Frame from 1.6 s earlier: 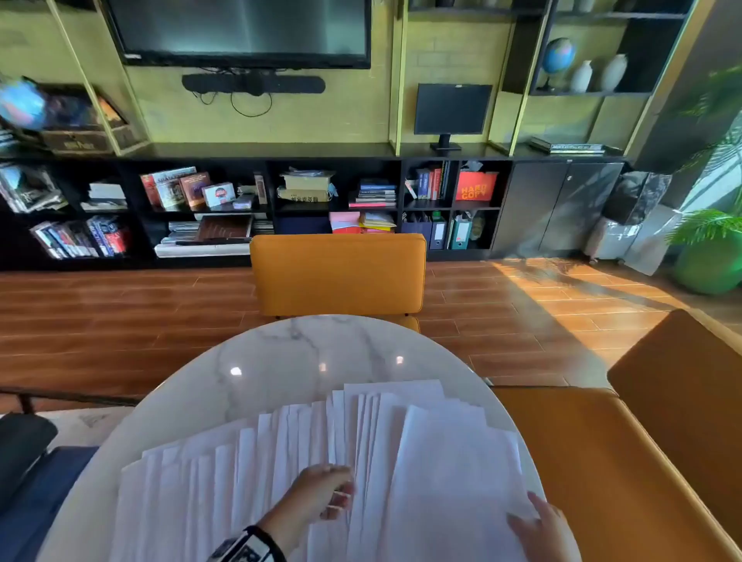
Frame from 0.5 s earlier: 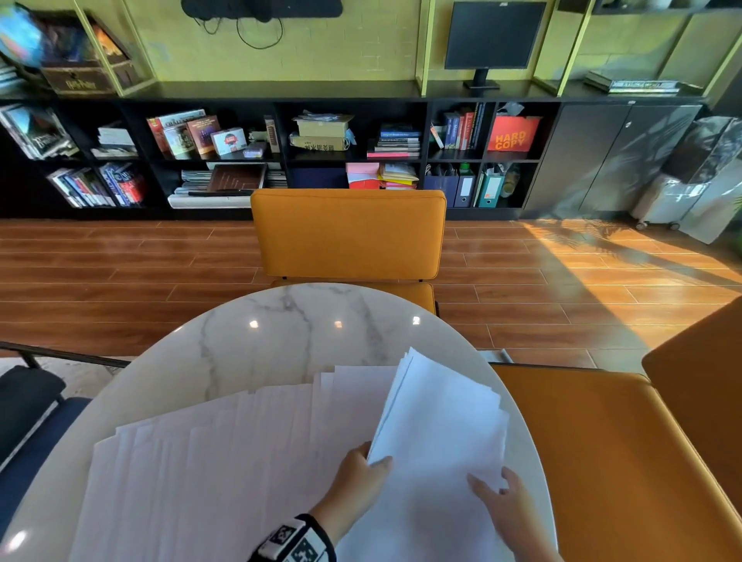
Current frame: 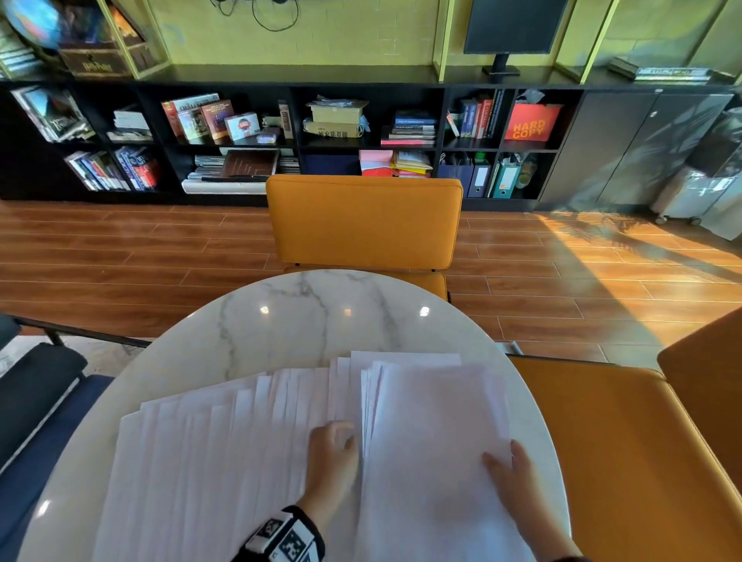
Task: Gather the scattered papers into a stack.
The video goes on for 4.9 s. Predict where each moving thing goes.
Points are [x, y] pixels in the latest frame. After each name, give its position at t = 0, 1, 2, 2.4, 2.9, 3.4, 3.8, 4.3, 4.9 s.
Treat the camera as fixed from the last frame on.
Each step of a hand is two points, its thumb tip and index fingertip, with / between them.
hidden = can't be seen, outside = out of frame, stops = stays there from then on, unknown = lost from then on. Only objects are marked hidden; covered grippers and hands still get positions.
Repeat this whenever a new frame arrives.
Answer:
stack of white papers: [431, 461] [410, 443] [389, 481] [357, 485] [367, 469] [371, 498] [355, 495] [329, 489] [343, 492]
left hand: [353, 440]/[358, 431] [357, 444]/[365, 421] [293, 464]/[294, 448] [288, 451]/[295, 443] [305, 453]/[311, 427] [249, 481]/[252, 474] [253, 481]/[262, 453] [264, 472]/[269, 440] [278, 469]/[279, 446]
right hand: [487, 456]/[499, 447] [458, 439]/[478, 424] [453, 475]/[465, 444] [419, 469]/[430, 443] [416, 459]/[426, 437] [417, 474]/[440, 444] [414, 483]/[440, 446] [388, 484]/[395, 446] [400, 477]/[406, 458]

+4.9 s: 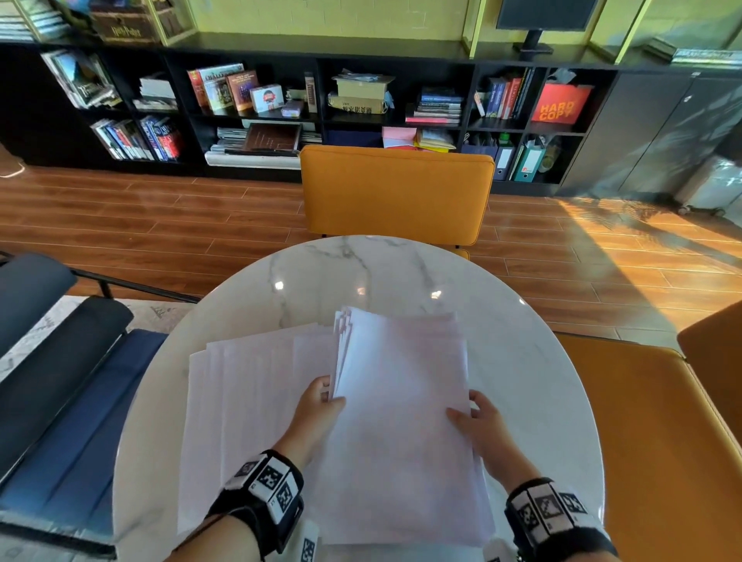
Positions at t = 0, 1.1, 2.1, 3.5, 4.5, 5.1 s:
stack of white papers: [399, 423] [353, 443] [358, 454] [316, 457] [325, 450] [302, 449]
left hand: [343, 399]/[341, 381] [301, 394]/[305, 403] [299, 410]/[304, 412] [265, 408]/[269, 384] [238, 415]/[242, 407] [249, 408]/[246, 384]
right hand: [450, 414]/[453, 399] [399, 428]/[417, 414] [403, 423]/[410, 412] [369, 429]/[386, 405] [373, 420]/[386, 406] [358, 419]/[360, 401]

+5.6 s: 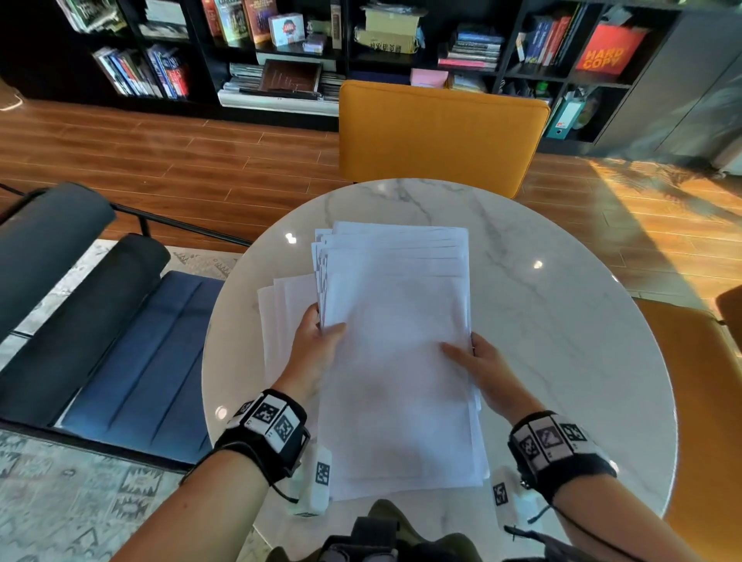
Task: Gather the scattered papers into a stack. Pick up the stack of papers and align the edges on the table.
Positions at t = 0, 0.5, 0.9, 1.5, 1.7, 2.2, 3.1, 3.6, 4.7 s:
stack of white papers: [398, 357] [393, 385] [392, 388] [362, 389] [371, 375] [385, 372] [362, 388] [368, 352] [487, 284]
left hand: [347, 326]/[342, 306] [298, 345]/[298, 333] [292, 351]/[292, 339] [308, 336]/[301, 325] [313, 331]/[311, 310] [310, 324]/[308, 312] [286, 329]/[299, 343] [317, 323]/[311, 295] [416, 262]/[392, 245]
right hand: [442, 347]/[442, 344] [439, 361]/[444, 356] [439, 359]/[459, 333] [403, 365]/[417, 361] [415, 352]/[426, 354] [437, 345]/[438, 331] [416, 356]/[422, 341] [419, 342]/[429, 328] [560, 286]/[569, 261]

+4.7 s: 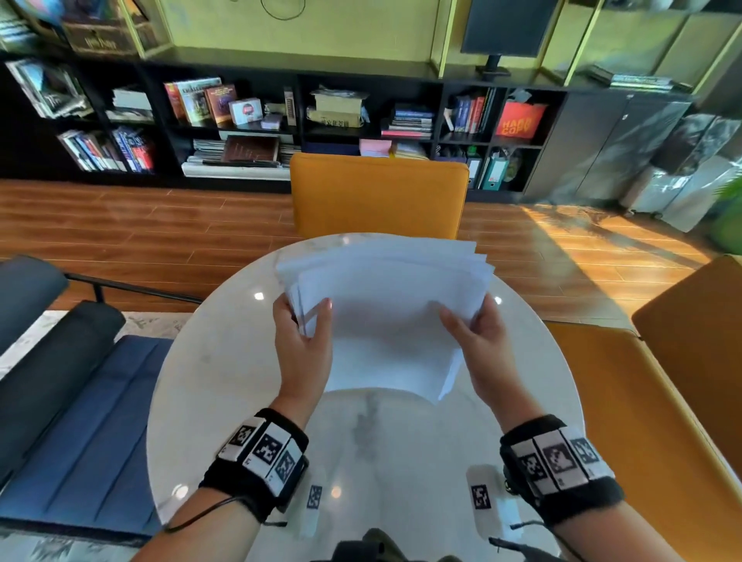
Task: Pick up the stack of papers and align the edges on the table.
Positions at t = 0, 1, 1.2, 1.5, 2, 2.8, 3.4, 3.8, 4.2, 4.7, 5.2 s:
stack of white papers: [385, 315] [405, 349] [406, 336] [406, 343] [405, 348] [409, 357] [407, 337] [405, 319] [403, 348] [397, 360] [396, 364]
left hand: [326, 302]/[306, 290] [347, 318]/[342, 316] [344, 306]/[332, 306] [349, 318]/[345, 316] [345, 321]/[342, 317] [314, 315]/[306, 308] [330, 304]/[314, 293] [329, 313]/[315, 295] [325, 338]/[321, 337] [323, 349]/[314, 347] [327, 339]/[311, 331]
right hand: [439, 311]/[448, 292] [439, 335]/[448, 325] [450, 326]/[459, 312] [443, 339]/[448, 330] [453, 340]/[463, 325] [466, 319]/[467, 311] [471, 317]/[467, 310] [460, 325]/[459, 316] [454, 353]/[458, 344] [451, 364]/[455, 352] [452, 357]/[458, 340]

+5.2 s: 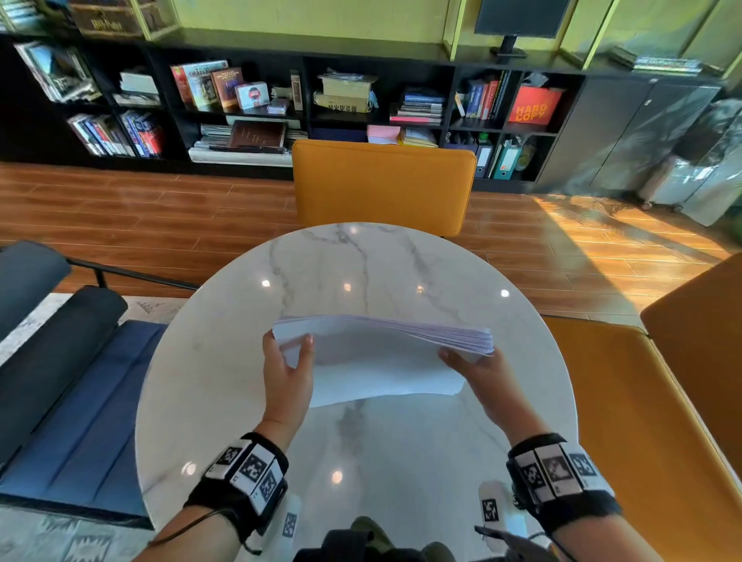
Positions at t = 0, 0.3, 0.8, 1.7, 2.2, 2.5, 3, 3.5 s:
stack of white papers: [380, 359] [379, 358] [383, 339] [388, 320] [395, 332] [392, 336] [394, 338] [394, 320]
left hand: [309, 333]/[294, 323] [303, 340]/[294, 336] [323, 301]/[315, 280] [328, 286]/[319, 269] [328, 339]/[332, 333] [327, 346]/[330, 340] [330, 371]/[334, 361] [329, 362]/[335, 358]
right hand: [438, 354]/[446, 336] [438, 355]/[443, 341] [432, 334]/[492, 283] [436, 309]/[432, 302] [424, 340]/[428, 333] [419, 362]/[425, 356] [417, 385]/[423, 384] [415, 380]/[418, 378]

